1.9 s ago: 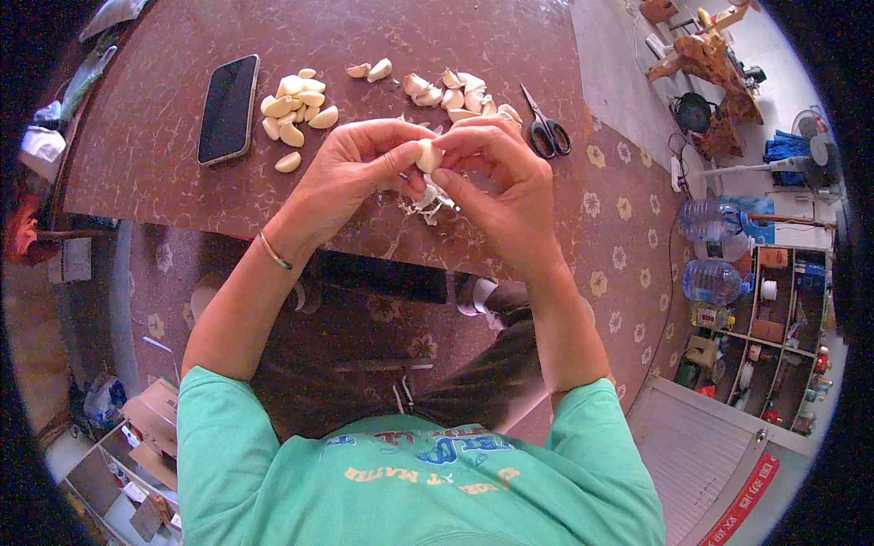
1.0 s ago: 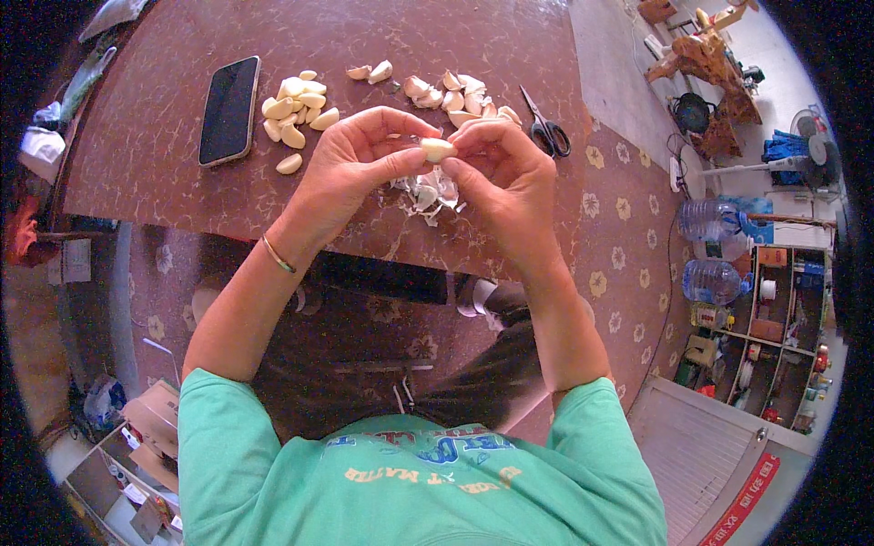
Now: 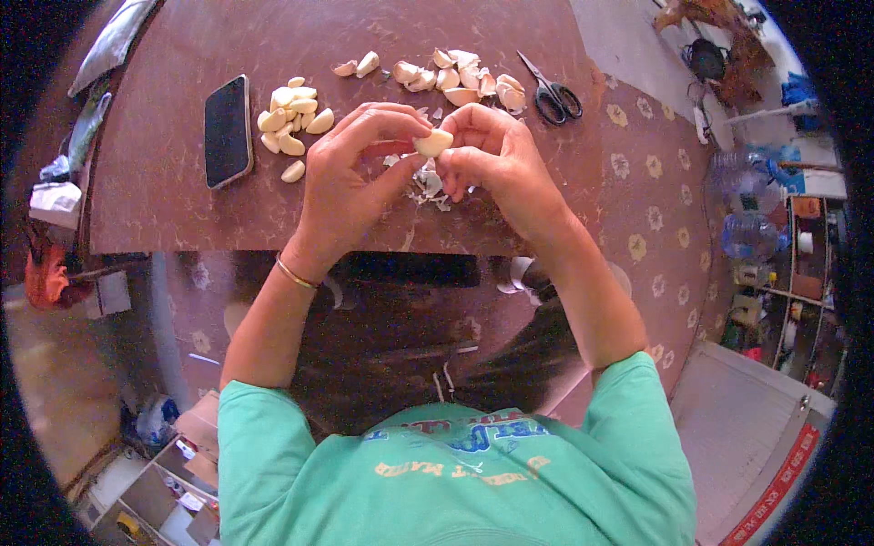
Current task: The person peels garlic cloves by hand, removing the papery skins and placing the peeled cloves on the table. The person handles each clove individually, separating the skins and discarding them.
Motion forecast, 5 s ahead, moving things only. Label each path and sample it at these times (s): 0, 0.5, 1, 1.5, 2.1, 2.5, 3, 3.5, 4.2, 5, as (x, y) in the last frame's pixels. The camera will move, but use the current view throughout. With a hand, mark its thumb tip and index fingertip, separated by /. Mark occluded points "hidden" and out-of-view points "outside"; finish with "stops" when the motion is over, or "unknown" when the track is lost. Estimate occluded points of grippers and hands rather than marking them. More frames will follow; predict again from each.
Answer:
large garlic clove: (433, 142) (421, 128) (428, 122) (426, 135) (423, 140) (424, 141) (424, 145) (434, 138) (428, 124) (436, 122)
left hand: (421, 154)/(419, 129) (405, 130)/(406, 119) (408, 132)/(402, 112) (409, 137)/(406, 134) (406, 137)/(404, 137) (405, 137)/(403, 137) (409, 138)/(407, 142) (420, 139)/(419, 139) (412, 131)/(413, 131) (420, 141)/(411, 131)
right hand: (440, 154)/(435, 140) (423, 147)/(420, 123) (429, 132)/(417, 131) (425, 140)/(418, 142) (421, 147)/(415, 146) (424, 148)/(416, 148) (426, 152)/(416, 147) (433, 147)/(426, 139) (433, 130)/(421, 122) (436, 127)/(436, 126)

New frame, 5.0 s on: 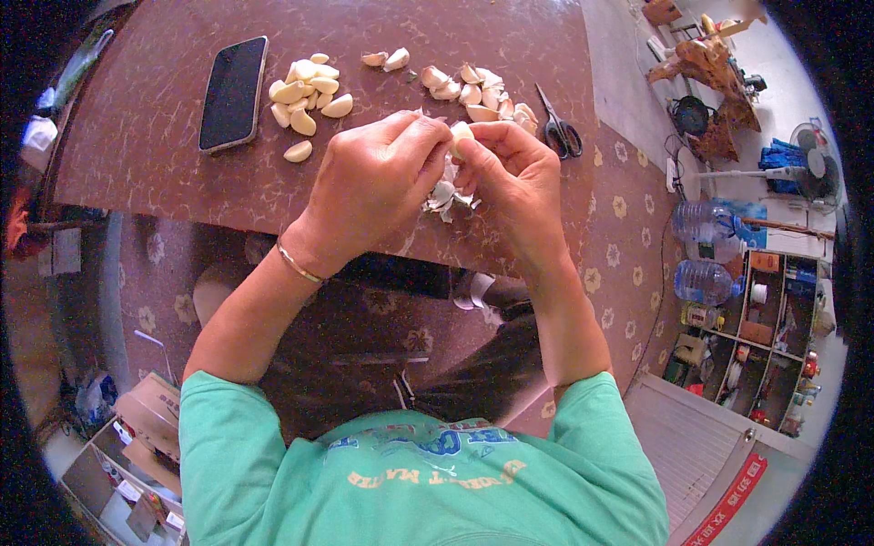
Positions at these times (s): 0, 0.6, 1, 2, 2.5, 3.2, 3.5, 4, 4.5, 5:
left hand: (442, 150)/(437, 138) (424, 134)/(417, 126) (437, 139)/(430, 135) (457, 144)/(446, 127) (450, 145)/(443, 130) (437, 135)/(427, 127) (437, 136)/(429, 130) (437, 134)/(431, 133) (439, 133)/(432, 135) (426, 126)/(433, 127)
right hand: (461, 140)/(456, 138) (459, 145)/(454, 142) (462, 144)/(454, 139) (482, 138)/(460, 131) (467, 145)/(460, 122) (458, 153)/(457, 131) (461, 146)/(456, 126) (461, 143)/(455, 124) (459, 147)/(454, 127) (485, 133)/(458, 119)

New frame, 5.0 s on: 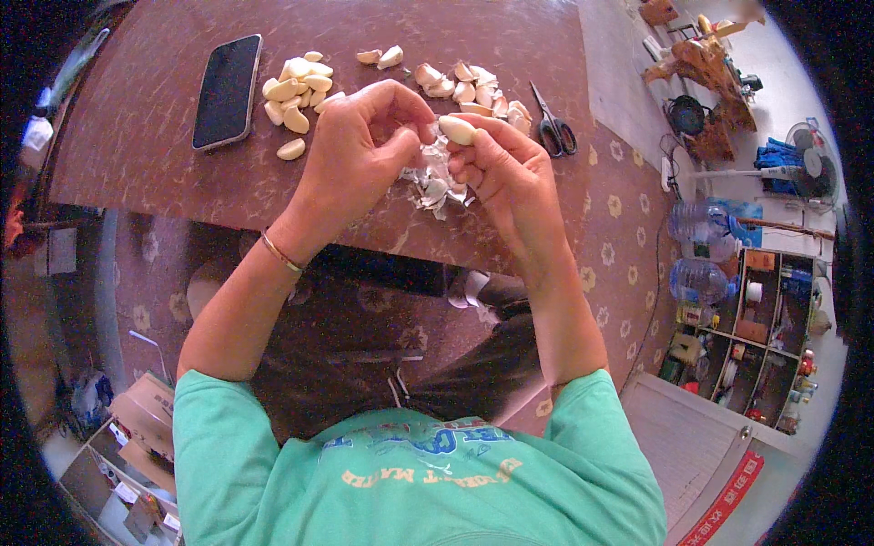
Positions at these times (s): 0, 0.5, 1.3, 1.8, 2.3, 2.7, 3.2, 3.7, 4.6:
large garlic clove: (456, 130) (466, 127) (457, 137) (451, 139) (453, 139) (461, 148) (468, 145) (476, 138) (343, 65)
left hand: (420, 123)/(427, 124) (443, 131)/(440, 117) (440, 135)/(433, 131) (437, 139)/(429, 138) (427, 131)/(424, 132) (424, 127)/(422, 128) (446, 149)/(448, 132) (423, 143)/(417, 132) (347, 79)/(339, 54)
right hand: (479, 130)/(452, 116) (501, 124)/(467, 124) (472, 132)/(450, 130) (457, 138)/(448, 135) (467, 137)/(448, 134) (483, 146)/(459, 137) (467, 146)/(461, 138) (476, 151)/(484, 129) (480, 126)/(474, 115)

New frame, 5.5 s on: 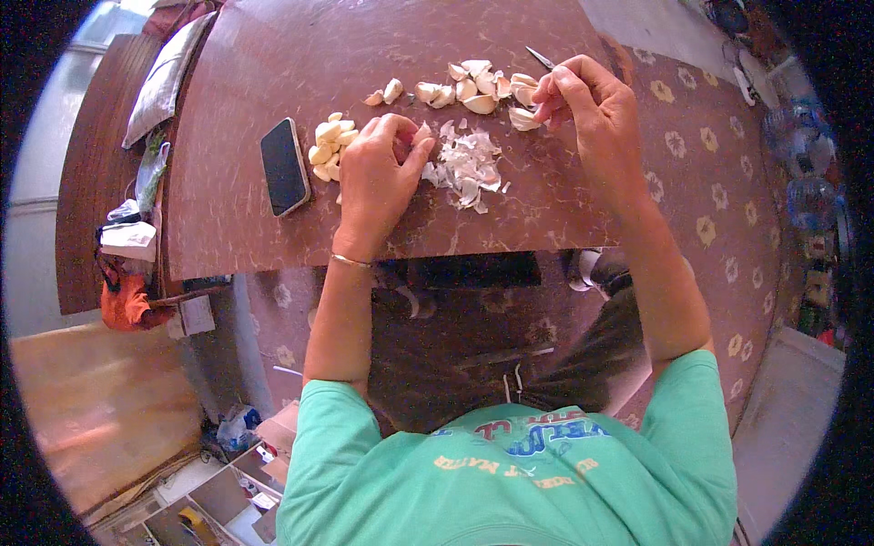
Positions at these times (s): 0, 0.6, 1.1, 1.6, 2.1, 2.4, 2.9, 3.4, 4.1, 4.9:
small garlic clove: (435, 138) (450, 137) (453, 135) (456, 134) (455, 133) (411, 116) (455, 134) (451, 131) (460, 142) (430, 121)
left hand: (428, 138)/(408, 138) (458, 150)/(442, 125) (458, 148)/(446, 124) (461, 147)/(449, 126) (455, 142)/(448, 127) (401, 119)/(406, 109) (445, 136)/(444, 122) (444, 136)/(438, 120) (456, 145)/(449, 131) (417, 124)/(425, 107)
right hand: (556, 69)/(543, 90) (461, 141)/(459, 136) (462, 138)/(465, 127) (468, 142)/(470, 129) (464, 148)/(470, 137) (464, 141)/(467, 134) (462, 123)/(465, 129) (463, 130)/(463, 132) (472, 148)/(469, 150) (470, 140)/(475, 146)

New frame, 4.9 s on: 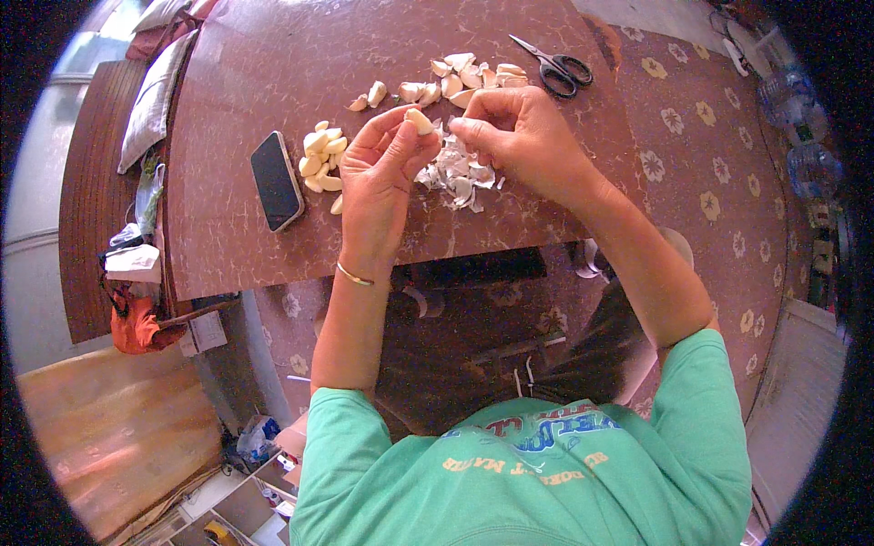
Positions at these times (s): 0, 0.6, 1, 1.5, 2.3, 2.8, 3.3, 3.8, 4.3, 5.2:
small garlic clove: (418, 121) (443, 134) (438, 130) (437, 135) (442, 138) (449, 146) (445, 137) (415, 123) (441, 134) (445, 141)
left hand: (405, 126)/(412, 108) (439, 140)/(434, 114) (422, 128)/(434, 109) (424, 137)/(431, 116) (429, 142)/(440, 131) (433, 147)/(447, 135) (430, 138)/(444, 128) (397, 129)/(410, 116) (434, 139)/(436, 128) (444, 148)/(435, 136)
right hand: (460, 138)/(466, 143) (465, 137)/(466, 143) (468, 132)/(469, 138) (482, 114)/(487, 114) (447, 142)/(450, 128) (456, 144)/(458, 132) (457, 136)/(458, 121) (458, 133)/(457, 128) (453, 137)/(454, 127) (465, 142)/(460, 134)

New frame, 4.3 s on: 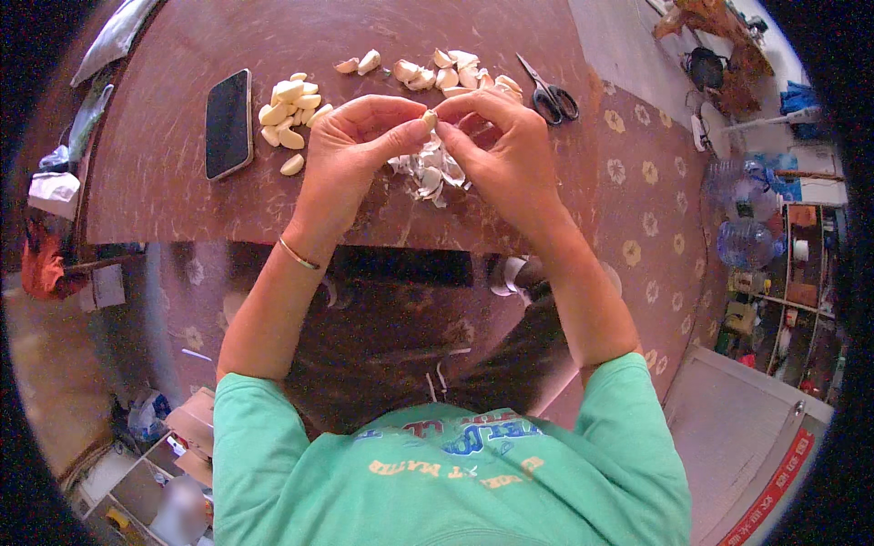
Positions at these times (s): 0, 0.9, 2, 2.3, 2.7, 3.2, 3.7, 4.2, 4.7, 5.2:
small garlic clove: (429, 120) (428, 128) (419, 124) (409, 118) (410, 113) (416, 117) (423, 124) (422, 126) (422, 122) (410, 108)
left hand: (422, 122)/(424, 112) (425, 134)/(420, 121) (412, 115)/(420, 102) (405, 110)/(412, 98) (401, 107)/(408, 98) (401, 112)/(409, 101) (413, 127)/(423, 114) (414, 128)/(423, 116) (410, 123)/(422, 110) (403, 107)/(411, 95)

